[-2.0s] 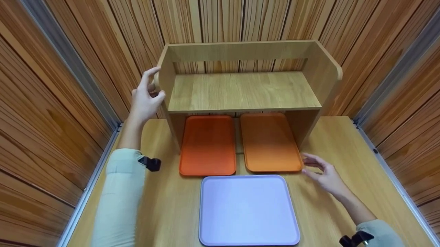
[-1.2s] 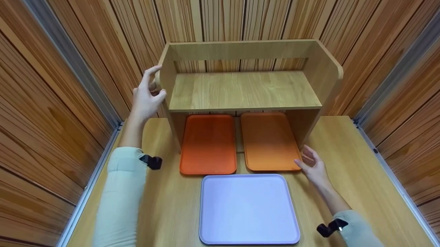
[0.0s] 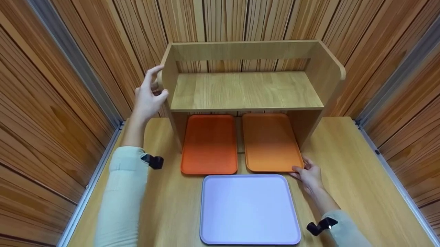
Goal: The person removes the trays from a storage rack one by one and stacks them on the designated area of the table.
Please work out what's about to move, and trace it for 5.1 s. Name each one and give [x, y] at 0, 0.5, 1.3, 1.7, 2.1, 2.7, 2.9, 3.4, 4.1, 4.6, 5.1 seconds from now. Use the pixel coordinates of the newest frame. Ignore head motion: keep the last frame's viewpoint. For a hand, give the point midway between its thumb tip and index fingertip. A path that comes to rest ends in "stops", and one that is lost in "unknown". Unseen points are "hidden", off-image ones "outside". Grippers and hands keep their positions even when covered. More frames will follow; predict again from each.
light orange plastic tray: [272, 141] [272, 141] [273, 139] [274, 137] [275, 138] [275, 136] [275, 137] [276, 138] [273, 142] [268, 147] [264, 151]
right hand: [301, 163] [302, 162] [305, 156] [305, 153] [311, 153] [306, 151] [306, 151] [308, 153] [313, 156] [312, 154] [311, 152]

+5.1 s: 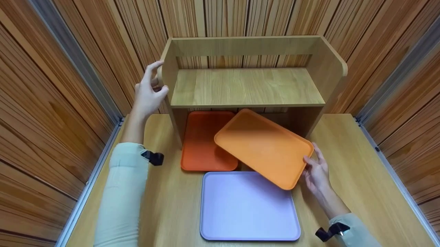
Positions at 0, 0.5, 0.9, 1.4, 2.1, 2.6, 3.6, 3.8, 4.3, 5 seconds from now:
light orange plastic tray: [264, 148] [262, 156] [266, 164] [273, 176] [279, 192] [273, 201] [254, 203] [251, 203] stops
right hand: [311, 149] [310, 153] [313, 156] [315, 162] [317, 171] [311, 176] [294, 177] [291, 178] [288, 180] [287, 180]

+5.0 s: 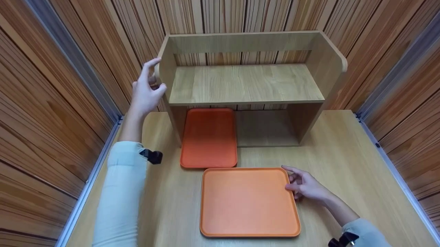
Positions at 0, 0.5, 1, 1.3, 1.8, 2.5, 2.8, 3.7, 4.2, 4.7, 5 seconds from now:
right hand: [286, 177] [289, 173] [280, 165] [271, 160] [257, 155] [245, 147] [242, 148] [238, 151] [238, 150] [242, 144] [245, 142]

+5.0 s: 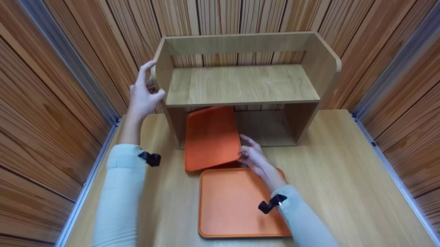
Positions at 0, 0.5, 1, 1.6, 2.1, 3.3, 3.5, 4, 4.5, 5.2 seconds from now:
red-orange plastic tray: [212, 136] [216, 137] [218, 133] [223, 135] [227, 136] [236, 137] [237, 137] [238, 138] stops
right hand: [242, 143] [246, 141] [245, 141] [251, 144] [257, 146] [273, 144] [274, 143] [277, 142] [281, 142] [285, 144]

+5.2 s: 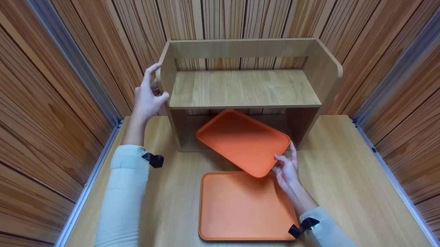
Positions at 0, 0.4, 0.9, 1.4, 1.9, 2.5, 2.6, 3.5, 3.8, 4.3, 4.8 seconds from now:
red-orange plastic tray: [243, 141] [242, 145] [246, 152] [247, 160] [251, 171] [257, 184] [258, 188] [255, 199] [253, 200] [250, 202] [248, 202]
right hand: [286, 148] [289, 148] [292, 151] [293, 156] [297, 162] [302, 171] [303, 172] [299, 181] [295, 179] [292, 181] [290, 183]

